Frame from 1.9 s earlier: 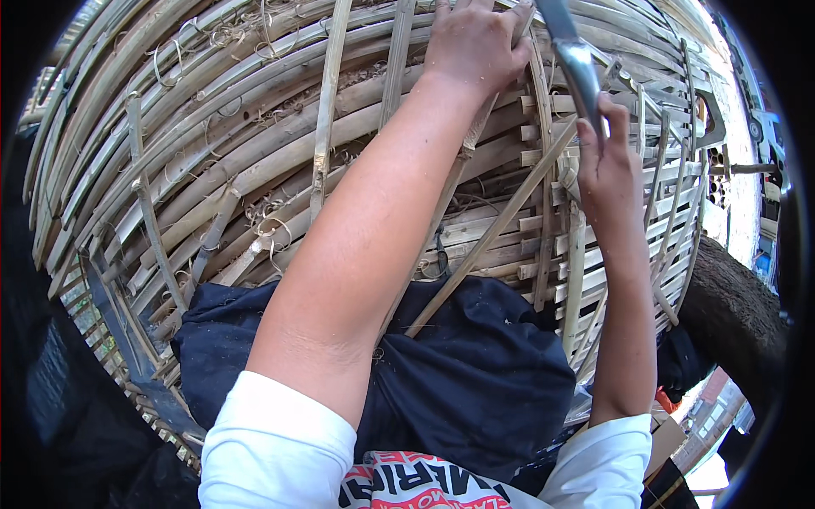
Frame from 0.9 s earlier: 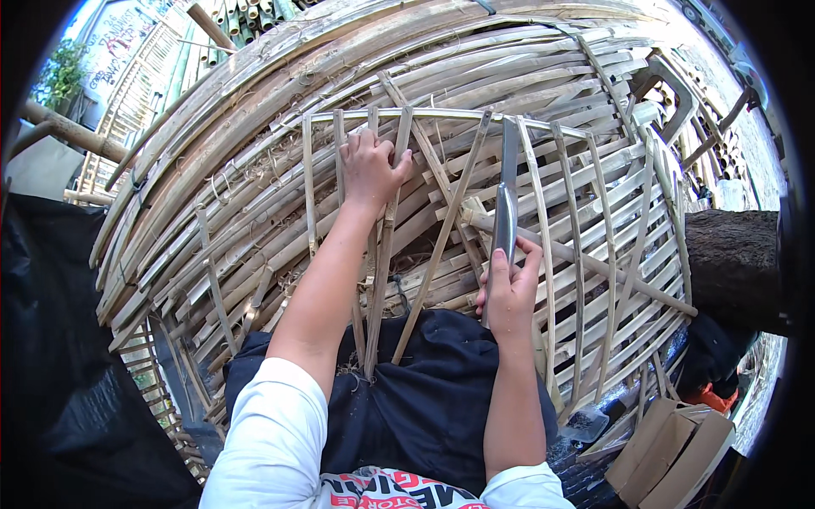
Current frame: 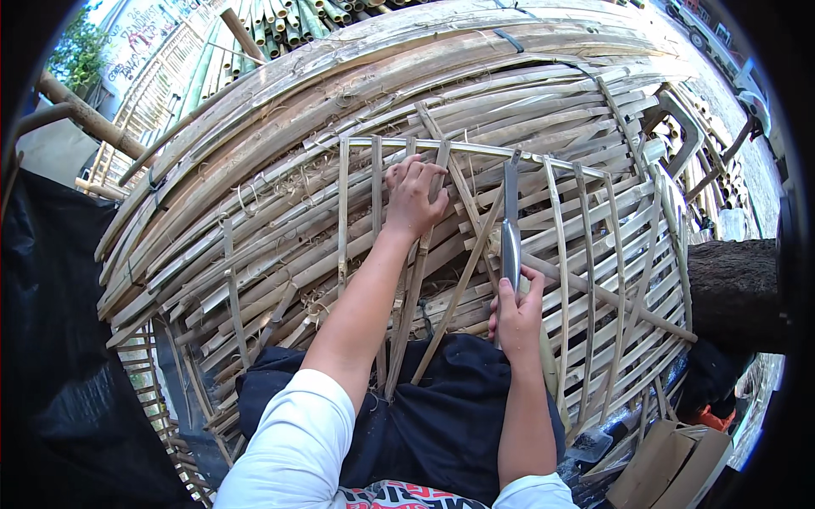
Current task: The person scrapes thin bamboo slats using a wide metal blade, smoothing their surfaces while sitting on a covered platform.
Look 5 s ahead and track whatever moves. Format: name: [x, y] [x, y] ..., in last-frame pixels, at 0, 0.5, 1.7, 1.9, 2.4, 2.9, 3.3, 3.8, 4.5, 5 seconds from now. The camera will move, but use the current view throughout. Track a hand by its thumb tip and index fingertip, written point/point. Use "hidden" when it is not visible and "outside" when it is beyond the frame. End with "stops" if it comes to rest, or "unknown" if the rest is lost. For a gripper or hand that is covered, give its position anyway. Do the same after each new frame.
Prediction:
wide metal blade with steel handle: [511, 239] [506, 243] [479, 192] [477, 166] [479, 175] [479, 150] [487, 172] [475, 149] [498, 125] [481, 175]
right hand: [504, 279]/[514, 269] [498, 279]/[510, 270] [490, 244]/[500, 213] [493, 218]/[500, 182] [497, 214]/[500, 190] [500, 199]/[503, 169] [507, 210]/[511, 187] [495, 198]/[496, 167] [512, 188]/[517, 158] [500, 210]/[500, 186]

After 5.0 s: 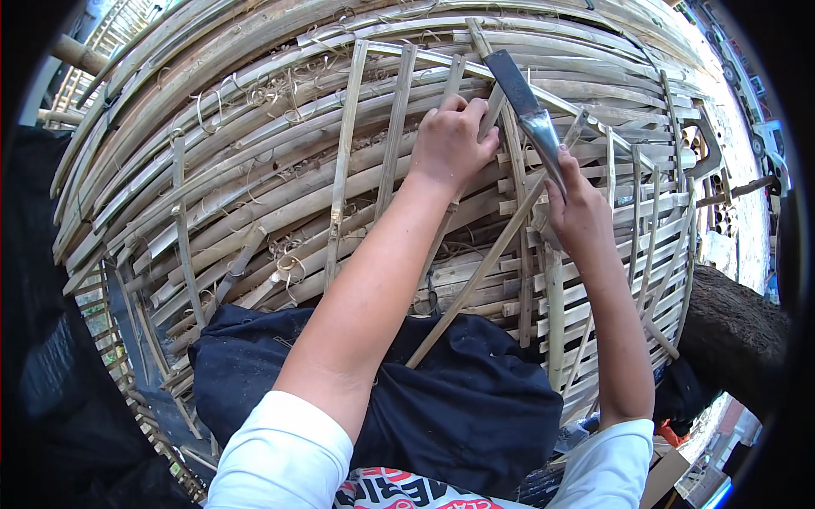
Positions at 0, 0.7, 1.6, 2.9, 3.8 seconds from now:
wide metal blade with steel handle: [536, 127] [541, 117] [531, 111] [571, 86] [555, 147]
right hand: [550, 177]/[556, 148] [563, 166]/[569, 138] [557, 159]/[561, 131] [587, 163]/[601, 131] [562, 204]/[574, 193]

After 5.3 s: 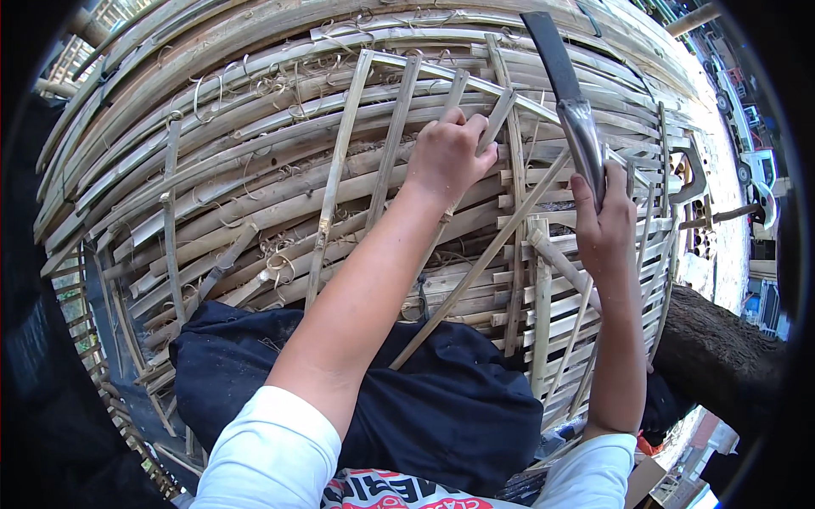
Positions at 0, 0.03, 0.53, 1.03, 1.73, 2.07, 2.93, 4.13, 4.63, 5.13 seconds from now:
wide metal blade with steel handle: [574, 117] [574, 118] [517, 31] [505, 38] [498, 50] [501, 49] [561, 151] [532, 137] [546, 143] [540, 142]
right hand: [578, 173]/[590, 171] [576, 172]/[588, 172] [515, 85]/[528, 74] [519, 90]/[529, 75] [511, 101]/[518, 88] [515, 106]/[518, 92] [559, 199]/[575, 172] [540, 191]/[544, 154] [554, 184]/[560, 151] [545, 183]/[549, 154]

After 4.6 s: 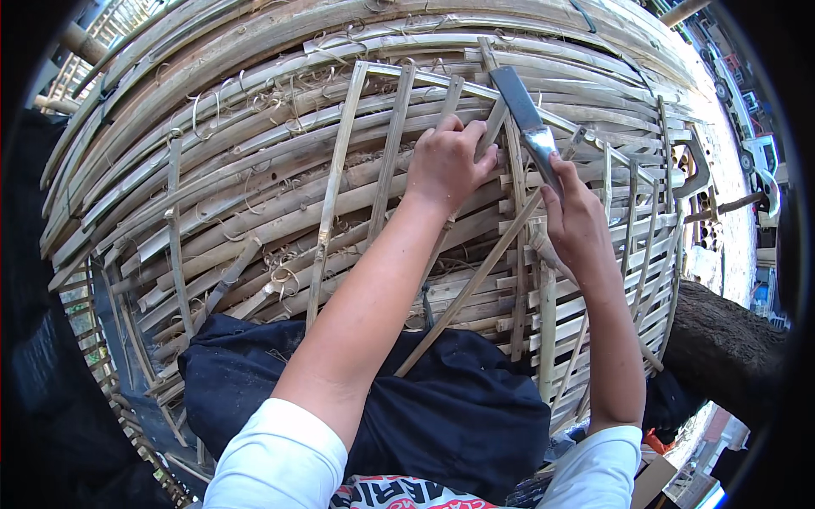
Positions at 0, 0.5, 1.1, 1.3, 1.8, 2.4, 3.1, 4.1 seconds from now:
wide metal blade with steel handle: [537, 143] [532, 142] [542, 129] [540, 142] [545, 135] [538, 148] [595, 147] [567, 135]
right hand: [548, 184]/[552, 150] [539, 184]/[541, 153] [555, 177]/[562, 144] [551, 180]/[555, 154] [555, 178]/[560, 149] [550, 182]/[558, 152] [598, 196]/[608, 175] [566, 191]/[581, 162]

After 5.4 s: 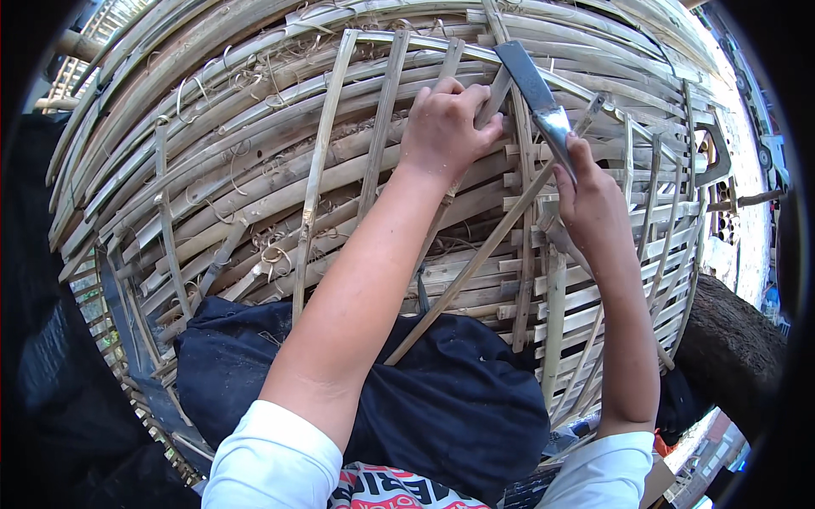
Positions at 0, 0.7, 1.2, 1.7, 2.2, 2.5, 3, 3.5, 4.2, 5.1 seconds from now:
wide metal blade with steel handle: [550, 123] [551, 122] [552, 119] [540, 116] [546, 114] [550, 118] [599, 195] [546, 277] [537, 272] [524, 216]
left hand: [496, 117]/[484, 94] [495, 116]/[485, 92] [495, 121]/[484, 99] [499, 121]/[487, 98] [498, 114]/[488, 92] [497, 114]/[487, 91] [498, 122]/[487, 98] [507, 108]/[485, 62] [484, 97]/[468, 43] [478, 62]/[461, 55]
right hand: [562, 160]/[570, 133] [560, 164]/[567, 138] [565, 156]/[574, 133] [552, 161]/[556, 137] [559, 153]/[565, 129] [562, 159]/[569, 132] [593, 251]/[612, 225] [527, 323]/[545, 298] [521, 318]/[536, 296] [515, 258]/[535, 233]

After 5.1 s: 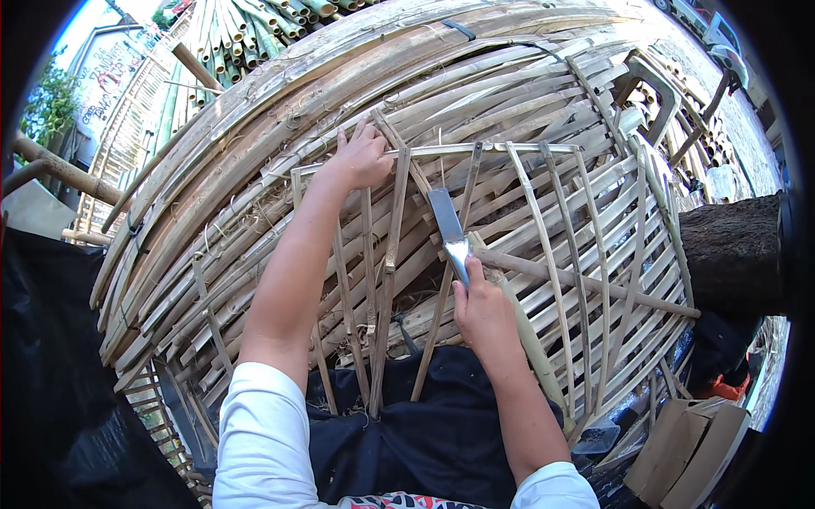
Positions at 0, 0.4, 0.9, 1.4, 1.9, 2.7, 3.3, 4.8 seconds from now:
wide metal blade with steel handle: [456, 252] [456, 249] [454, 251] [446, 247] [469, 278] [436, 204] [434, 207] [468, 328]
left hand: [391, 156]/[382, 154] [381, 163]/[382, 151] [380, 158]/[383, 154] [338, 314]/[324, 273] [292, 438]/[278, 427] [281, 442]/[271, 435] [283, 446]/[274, 438] [279, 439]/[272, 434]
right hand: [459, 285]/[472, 260] [459, 280]/[472, 255] [454, 285]/[467, 259] [448, 279]/[465, 257] [467, 313]/[478, 290] [429, 237]/[452, 218] [416, 241]/[444, 241] [453, 371]/[468, 360]

